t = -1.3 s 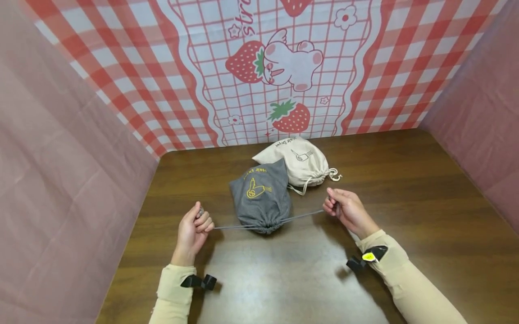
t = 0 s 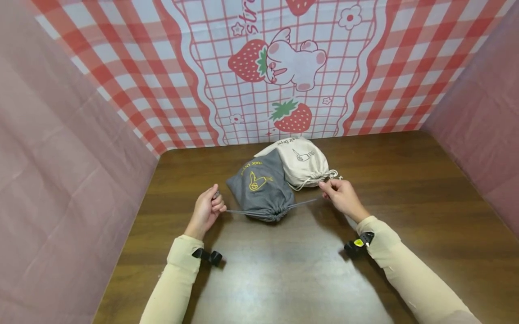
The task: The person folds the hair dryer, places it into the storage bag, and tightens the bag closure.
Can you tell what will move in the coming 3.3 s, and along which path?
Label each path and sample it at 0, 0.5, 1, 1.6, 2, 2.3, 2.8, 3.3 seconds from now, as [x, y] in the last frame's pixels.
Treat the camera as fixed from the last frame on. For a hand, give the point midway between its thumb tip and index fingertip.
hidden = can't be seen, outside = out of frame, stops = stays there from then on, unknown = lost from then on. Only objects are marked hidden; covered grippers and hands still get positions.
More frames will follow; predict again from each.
left hand: [220, 192] [217, 193] [215, 196] [219, 205] stops
right hand: [327, 190] [334, 190] [338, 188] [337, 192] [337, 195] [336, 197] [337, 200] unknown

